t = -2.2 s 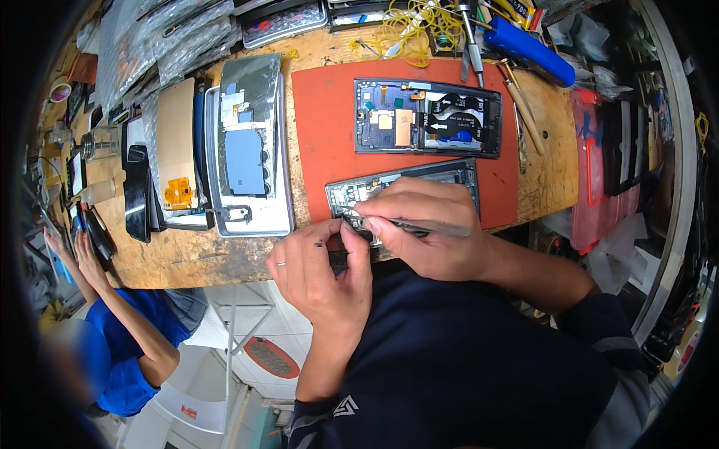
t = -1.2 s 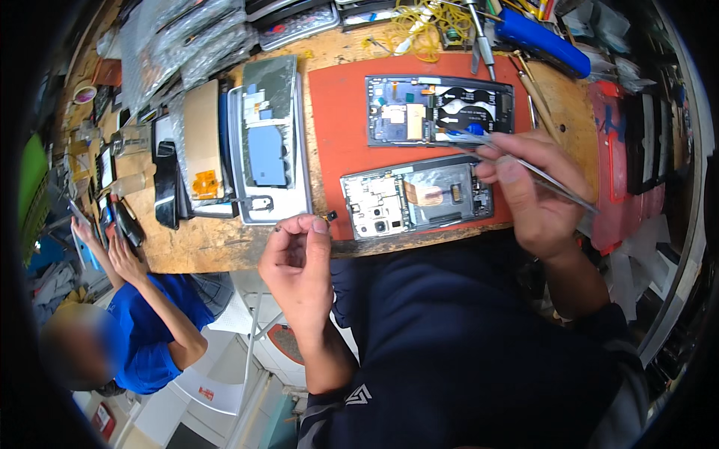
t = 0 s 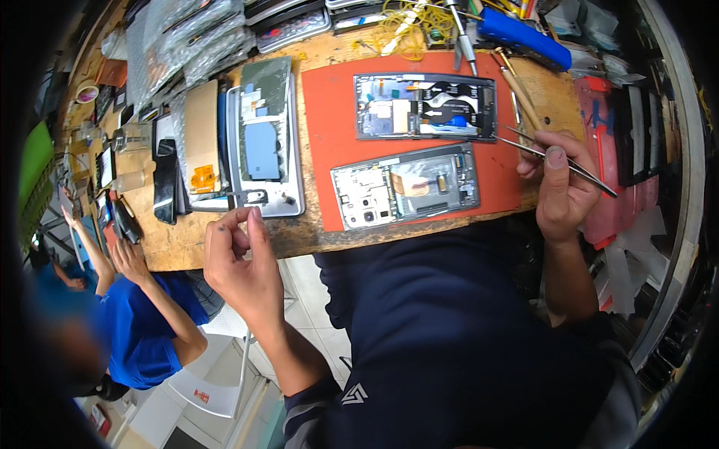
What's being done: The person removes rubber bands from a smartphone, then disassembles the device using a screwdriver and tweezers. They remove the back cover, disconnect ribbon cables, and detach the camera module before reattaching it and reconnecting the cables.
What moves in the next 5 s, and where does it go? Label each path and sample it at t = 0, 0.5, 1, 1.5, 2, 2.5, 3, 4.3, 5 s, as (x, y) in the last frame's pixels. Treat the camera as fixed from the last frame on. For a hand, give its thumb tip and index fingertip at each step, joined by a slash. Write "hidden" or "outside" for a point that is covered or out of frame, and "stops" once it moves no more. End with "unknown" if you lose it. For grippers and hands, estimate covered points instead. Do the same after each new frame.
metal tweezers: (558, 161) (544, 111) (528, 73) stops
silver phone frame: (406, 186) (407, 186) (405, 188) (406, 192) (374, 202) (382, 204) (386, 204) (386, 214) (384, 212)
phone motherboard with rear cameras: (363, 195) (363, 196) (364, 197) (364, 198) (344, 180) (360, 178) (366, 184) (349, 201) (357, 202)
left hand: (260, 214)/(251, 213) (363, 235)/(333, 181) (334, 229)/(329, 224) (324, 222)/(324, 219) (332, 210)/(328, 206) (347, 189)/(343, 187) (346, 186)/(338, 186) (313, 202)/(308, 203) (378, 207)/(340, 181)
right hand: (550, 149)/(538, 131) (558, 95)/(560, 100) (460, 216)/(454, 166) (443, 225)/(436, 159) (393, 257)/(414, 189) (409, 274)/(410, 189) (411, 271)/(404, 187) (380, 186)/(382, 178) (423, 213)/(411, 182)

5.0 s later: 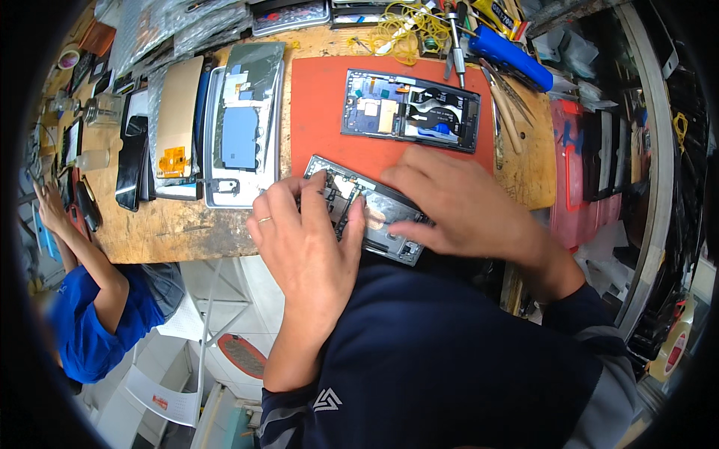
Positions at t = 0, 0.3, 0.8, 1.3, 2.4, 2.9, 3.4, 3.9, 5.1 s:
silver phone frame: (362, 211) (365, 212) (362, 211) (356, 211) (276, 136) stops
dark phone frame with black ribbon cables: (410, 110) (410, 110) (410, 110) (410, 110) (410, 110) (424, 115) (413, 186) (432, 202) (422, 192)
phone motherboard with rear cameras: (334, 200) (332, 201) (217, 223) (242, 226) (235, 245) (250, 233) (306, 214) (374, 173) (455, 99)
left hand: (353, 207)/(317, 176) (340, 204)/(312, 177) (201, 217)/(186, 196) (231, 221)/(217, 201) (230, 238)/(219, 218) (248, 227)/(237, 206) (301, 209)/(290, 185) (366, 188)/(303, 99) (361, 161)/(364, 148)
right hand: (399, 215)/(390, 183) (397, 214)/(396, 196) (401, 217)/(405, 204) (379, 191)/(373, 174) (343, 177)/(348, 95) (429, 151)/(437, 78) (413, 223)/(431, 152) (391, 156)/(376, 127) (419, 175)/(402, 153)

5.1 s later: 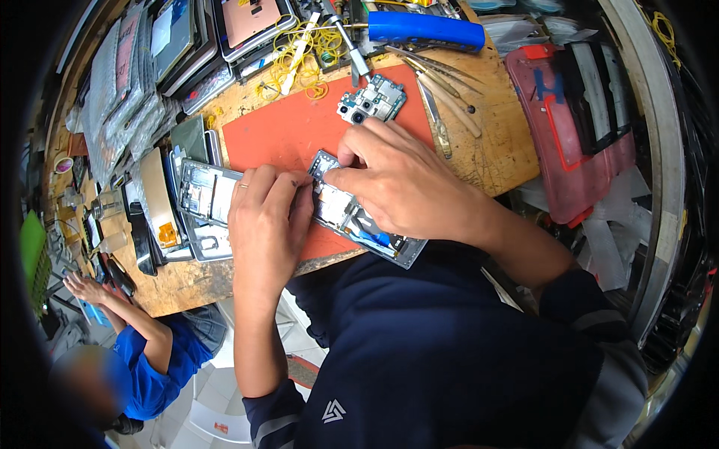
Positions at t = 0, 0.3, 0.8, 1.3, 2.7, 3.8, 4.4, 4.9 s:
left hand: (305, 193)/(301, 183) (262, 189)/(258, 185) (218, 152)/(215, 137) (290, 214)/(289, 205) (308, 195)/(296, 170) (322, 189)/(315, 180) (321, 196)/(323, 182) (322, 201)/(326, 187)
right hand: (363, 190)/(336, 176) (361, 185)/(332, 169) (388, 184)/(361, 170) (364, 187)/(330, 102) (329, 150)/(308, 79) (339, 162)/(338, 154) stops

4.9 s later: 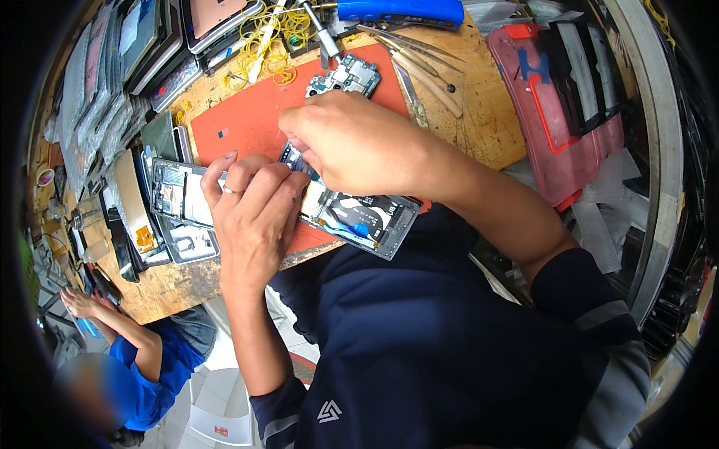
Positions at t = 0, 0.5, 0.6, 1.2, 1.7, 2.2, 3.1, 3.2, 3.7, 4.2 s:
dark phone frame with black ribbon cables: (348, 203) (348, 203) (348, 204) (318, 204) (311, 203) (314, 202) (315, 211) (325, 206) (325, 204) (320, 217)
phone motherboard with rear cameras: (344, 81) (344, 81) (344, 81) (344, 81) (344, 81) (344, 81) (344, 81) (344, 81) (344, 88) (293, 167)
left hand: (296, 193)/(299, 177) (296, 198)/(299, 182) (298, 199)/(302, 185) (208, 284)/(206, 292) (176, 284)/(179, 289) (156, 304)/(157, 309) (297, 245)/(292, 226) (326, 240)/(323, 203) (336, 245)/(341, 201) (279, 212)/(254, 175)
right hand: (306, 148)/(307, 142) (304, 148)/(305, 142) (304, 149)/(305, 141) (336, 202)/(320, 185) (336, 198)/(321, 184) (350, 217)/(325, 202) (371, 200)/(343, 193) (379, 202)/(351, 193) (365, 88)/(362, 49) (315, 144)/(299, 123)

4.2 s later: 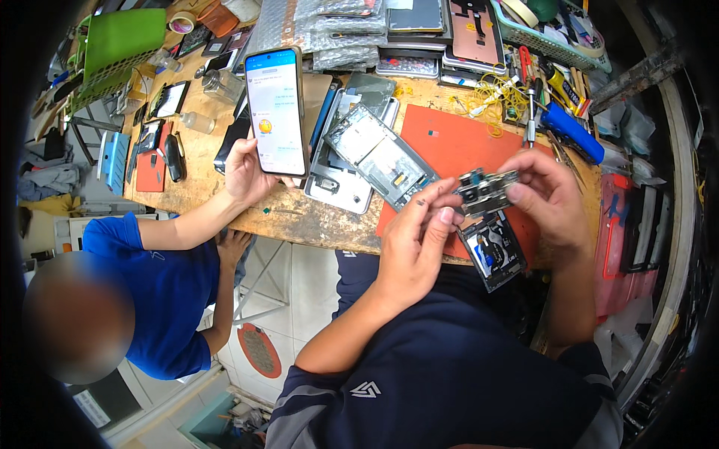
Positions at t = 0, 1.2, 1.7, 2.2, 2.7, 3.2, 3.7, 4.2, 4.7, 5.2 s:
phone motherboard with rear cameras: (486, 192) (454, 196) (443, 196) (436, 188) (435, 176) (440, 177) (443, 174) (445, 169) stops
left hand: (452, 214)/(444, 178) (442, 227)/(419, 170) (433, 228)/(409, 170) (425, 221)/(391, 161) (429, 205)/(395, 153) (457, 221)/(398, 133) (451, 220)/(400, 137) (434, 186)/(429, 179) stops
right hand: (508, 188)/(502, 168) (474, 186)/(471, 166) (474, 185)/(465, 168) (468, 193)/(455, 176) (468, 190)/(460, 176) (462, 217)/(471, 200) (471, 196)/(468, 192) (464, 199)/(474, 198) stops

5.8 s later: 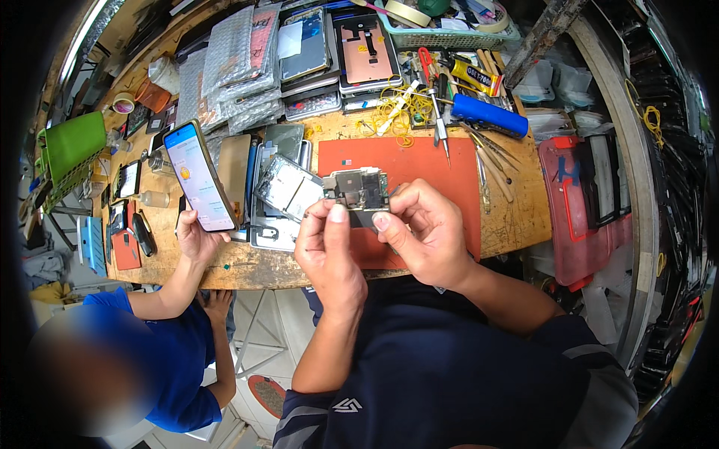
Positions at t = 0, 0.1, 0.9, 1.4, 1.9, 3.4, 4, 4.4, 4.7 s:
phone motherboard with rear cameras: (357, 192) (362, 191) (378, 193) (377, 200) (372, 196) (390, 228) stops
left hand: (328, 208)/(333, 202) (323, 206)/(328, 198) (339, 203)/(352, 191) (338, 216)/(346, 203) (348, 217)/(345, 205) (366, 212)/(368, 211) (368, 208)/(369, 205) (353, 226)/(356, 211) (356, 235)/(361, 215)
right hand: (377, 220)/(387, 218) (381, 219)/(389, 216) (405, 207)/(407, 196) (395, 176)/(385, 168) (381, 177)/(369, 170) (394, 207)/(394, 204) (394, 209)/(399, 203) stops

